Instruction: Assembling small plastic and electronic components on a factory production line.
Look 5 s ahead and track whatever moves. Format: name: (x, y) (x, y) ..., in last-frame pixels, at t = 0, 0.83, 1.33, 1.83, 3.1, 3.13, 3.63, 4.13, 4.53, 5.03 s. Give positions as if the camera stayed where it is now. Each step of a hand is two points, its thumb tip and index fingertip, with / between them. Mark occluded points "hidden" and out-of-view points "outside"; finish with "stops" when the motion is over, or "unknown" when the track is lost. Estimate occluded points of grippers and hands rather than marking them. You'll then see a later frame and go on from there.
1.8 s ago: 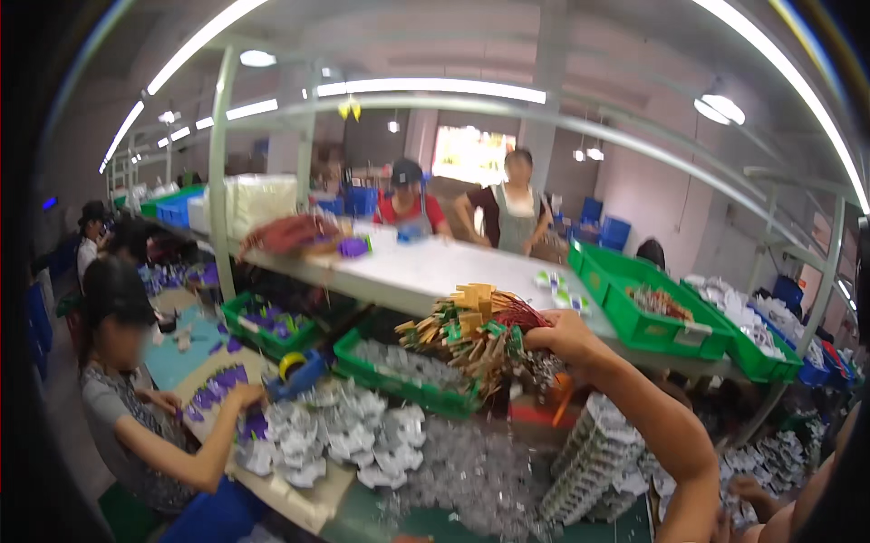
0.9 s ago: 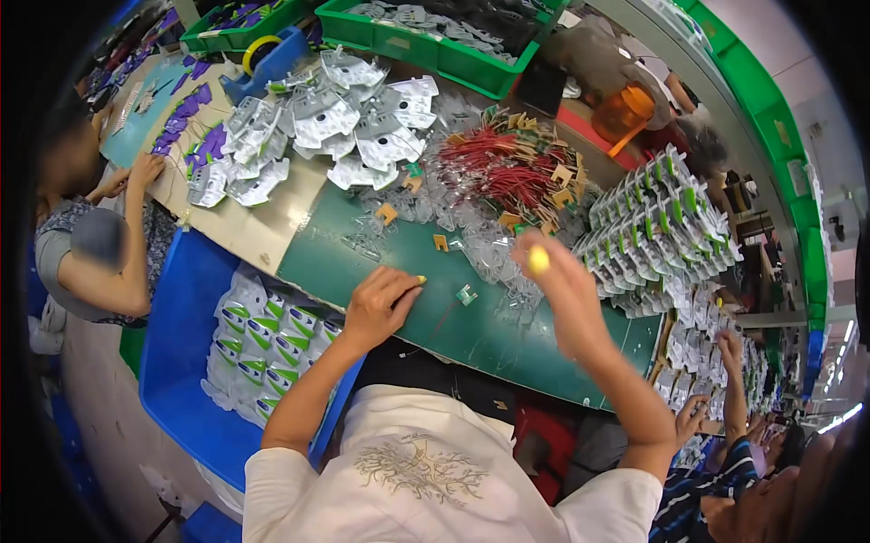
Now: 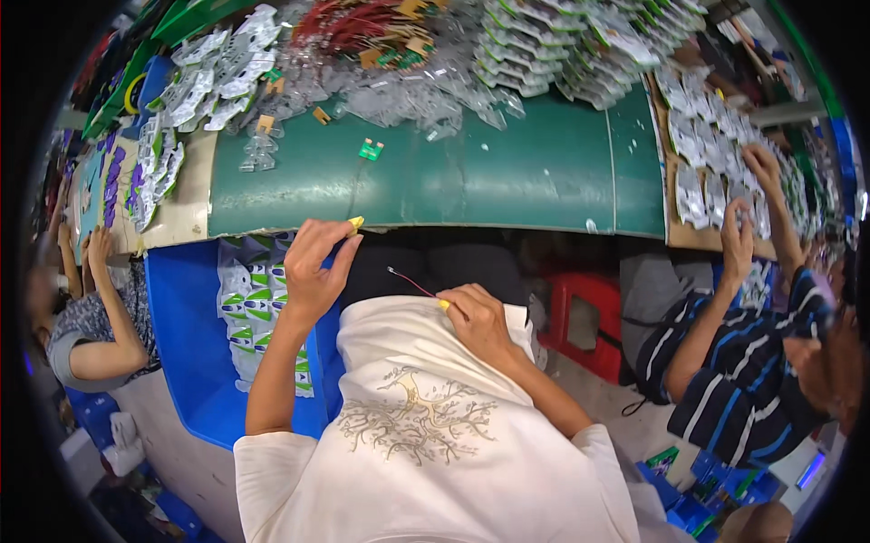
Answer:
red LED wire with small board: (411, 281) (405, 299) hidden hidden hidden hidden hidden hidden hidden hidden
left hand: (354, 238)/(350, 229) (389, 256)/(395, 243) (387, 261)/(393, 248) (398, 254)/(405, 242) (417, 252)/(426, 245) (416, 253)/(424, 245) (403, 249)/(409, 241) (392, 248)/(397, 239) (405, 248)/(410, 240) (394, 246)/(398, 237)
right hand: (451, 305)/(443, 294) (447, 321)/(445, 314) (470, 305)/(469, 295) (531, 303)/(530, 296) (503, 326)/(502, 322) (504, 325)/(502, 322) (503, 324)/(501, 321) (505, 319)/(504, 319) (495, 325)/(493, 326) (492, 323)/(492, 321)

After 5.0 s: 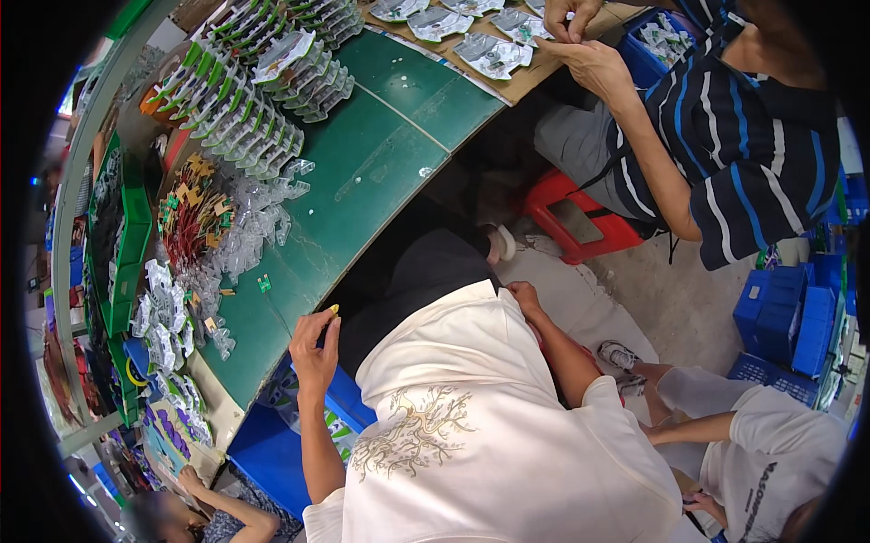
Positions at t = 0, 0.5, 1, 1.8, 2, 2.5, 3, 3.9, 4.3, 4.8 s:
small green circuit board with wire: hidden hidden hidden hidden hidden hidden hidden hidden (481, 198) (495, 219)
left hand: (334, 322)/(331, 314) (337, 323)/(333, 315) (339, 323)/(335, 315) (338, 327)/(333, 319) (337, 324)/(333, 316) (339, 325)/(335, 318) (313, 337)/(306, 332) (324, 331)/(319, 325) (338, 316)/(328, 305) (550, 252)/(535, 173)
right hand: (503, 291)/(503, 289) (498, 284)/(502, 286) (492, 278)/(495, 279) (493, 271)/(494, 271) (495, 273)/(497, 276) (497, 277)/(497, 277) (495, 253)/(494, 255) (582, 222)/(577, 210) (562, 231)/(562, 188) (608, 221)/(607, 181)

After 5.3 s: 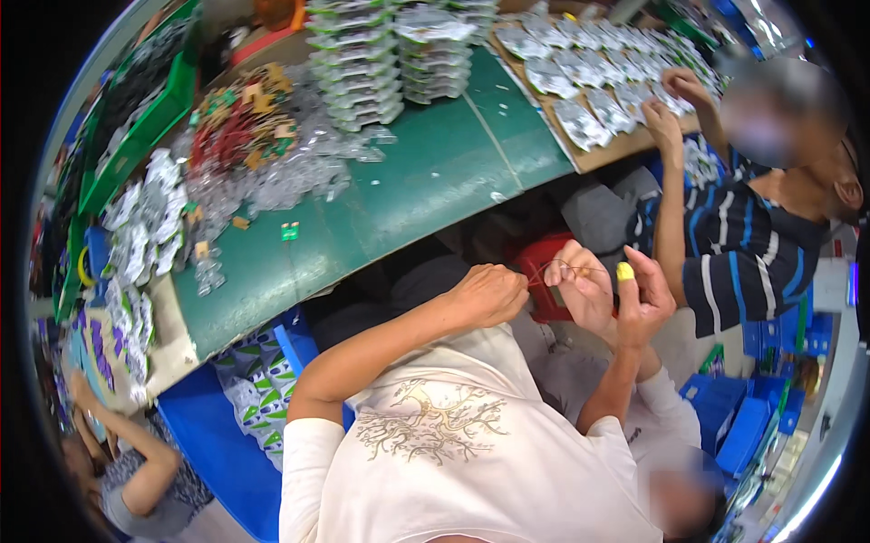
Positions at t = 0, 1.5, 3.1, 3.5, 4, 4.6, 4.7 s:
small green circuit board with wire: (290, 232) (290, 232) (309, 257) hidden hidden hidden hidden
white plastic housing: hidden hidden (119, 302) (119, 302) (115, 307) (284, 281) (284, 282)
left hand: (524, 294)/(510, 297) (235, 283)/(227, 272) (309, 266)/(296, 251) (291, 263)/(301, 249) (140, 304)/(126, 296) (326, 307)/(303, 287) (327, 308)/(304, 289)
right hand: (627, 274)/(630, 252) (321, 300)/(309, 295) (318, 258)/(308, 254) (312, 259)/(304, 257) (313, 246)/(308, 243) (321, 257)/(312, 253) (312, 266)/(302, 260)

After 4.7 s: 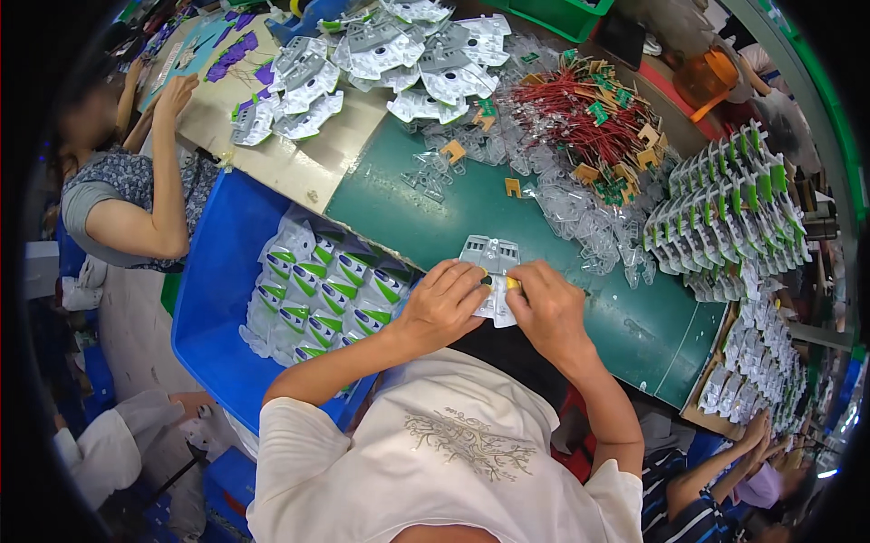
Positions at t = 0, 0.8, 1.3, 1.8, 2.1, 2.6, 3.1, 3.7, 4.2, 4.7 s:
small green circuit board with wire: hidden hidden hidden hidden (557, 347) (500, 306) (565, 320) hidden hidden hidden
white plastic housing: (489, 278) (505, 293) (509, 297) (513, 296) (510, 298) (510, 298) (578, 309) (755, 282) hidden hidden
clear plastic insert: (426, 179) (460, 236) (513, 271) (517, 271) hidden hidden hidden hidden hidden hidden
small tan-backed circuit board with wire: hidden hidden hidden hidden hidden hidden hidden hidden (582, 174) (558, 196)
left hand: (476, 315)/(485, 288) (452, 253)/(454, 236) (490, 296)/(507, 281) (501, 290)/(521, 258) (497, 290)/(536, 258) (497, 286)/(533, 245) (491, 263)/(507, 243) (507, 291)/(520, 281) (513, 290)/(517, 283) (520, 291)/(525, 283)
right hand: (516, 288)/(517, 278) (533, 300)/(520, 284) (529, 294)/(527, 286) (525, 317)/(533, 292) (548, 322)/(536, 304) (520, 328)/(519, 312) (604, 341)/(615, 336) (767, 296)/(771, 295) (599, 179)/(602, 166) (483, 77)/(482, 70)

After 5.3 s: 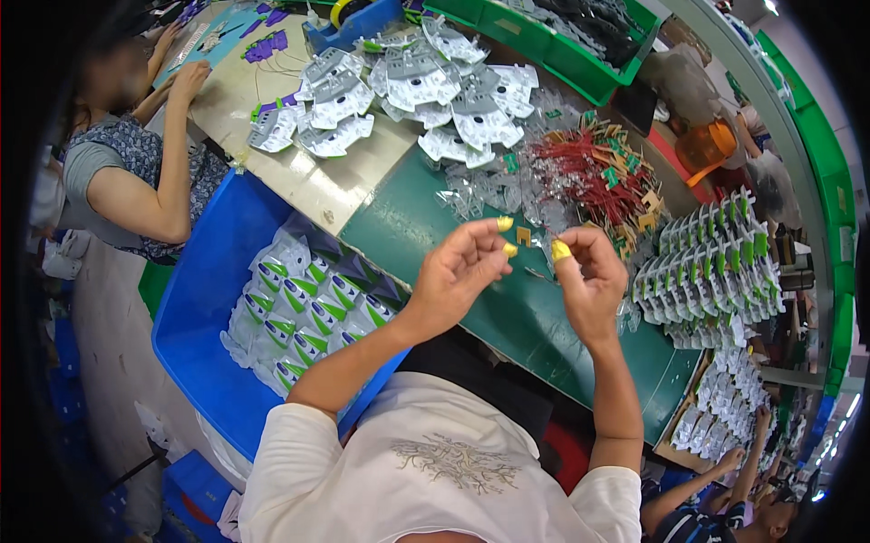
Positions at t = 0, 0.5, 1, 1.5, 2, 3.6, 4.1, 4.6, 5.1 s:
white plastic housing: (336, 133) (336, 133) (336, 133) (348, 113) (340, 97) (484, 322) stops
clear plastic insert: hidden hidden hidden hidden hidden (443, 285) (477, 285) (496, 302) (498, 304)
left hand: (500, 261)/(505, 229) (533, 280)/(535, 264) (522, 285)/(530, 271) (356, 124)/(355, 98) (346, 127)/(361, 105) (443, 264)/(463, 248) (443, 303)/(458, 283) (476, 323)/(488, 311) (480, 319)/(494, 297)
right hand: (557, 251)/(558, 241) (552, 290)/(554, 277) (535, 291)/(530, 281) (634, 195)/(617, 188) (660, 209)/(647, 201) (511, 334)/(503, 316) (510, 333)/(501, 315) (509, 323)/(509, 317) (507, 342)/(513, 325)

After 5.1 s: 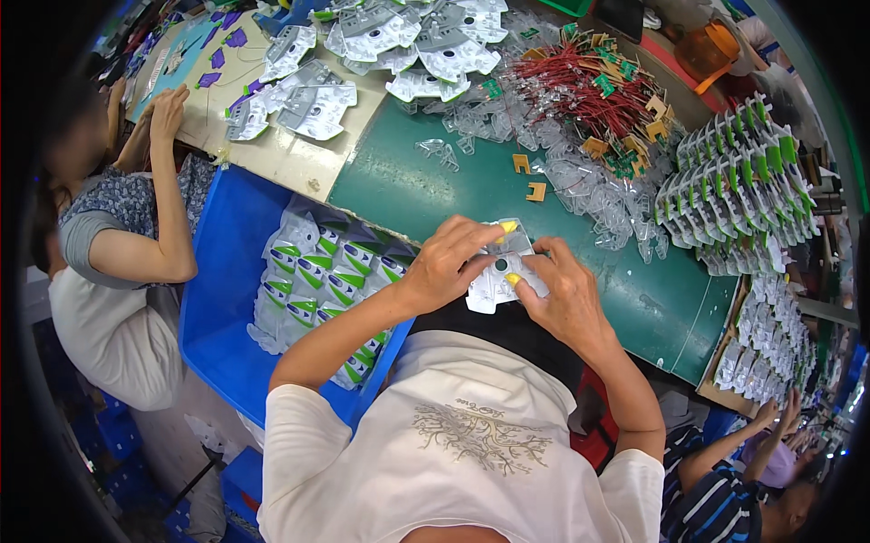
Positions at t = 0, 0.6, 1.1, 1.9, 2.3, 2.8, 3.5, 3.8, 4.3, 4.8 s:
small tan-backed circuit board with wire: hidden (499, 273) (497, 280) (768, 226) hidden hidden hidden hidden hidden hidden
white plastic housing: (500, 266) (507, 268) (511, 273) (773, 242) hidden hidden hidden hidden hidden hidden
small tan circuit board with wire: (536, 191) (536, 191) (536, 191) (536, 191) (536, 191) (548, 190) (576, 276) (573, 271) (568, 264) hidden
white plastic housing: (317, 107) (317, 107) (317, 107) (317, 107) (317, 107) (317, 107) (317, 107) (317, 107) (317, 107) (454, 207)
left hand: (490, 261)/(500, 233) (485, 269)/(527, 237) (490, 255)/(525, 217) (509, 265)/(521, 245) (513, 266)/(523, 249) (514, 265)/(524, 248) (562, 255)/(566, 237) (565, 262)/(561, 243) (442, 201)/(446, 160) (424, 237)/(432, 231)
right hand: (523, 281)/(527, 261) (531, 302)/(521, 286) (544, 298)/(552, 280) (788, 267)/(791, 262) (693, 248)/(701, 236) (595, 186)/(590, 172) (578, 268)/(576, 247) (573, 266)/(574, 258) (567, 246)/(565, 239) (575, 257)/(574, 249)

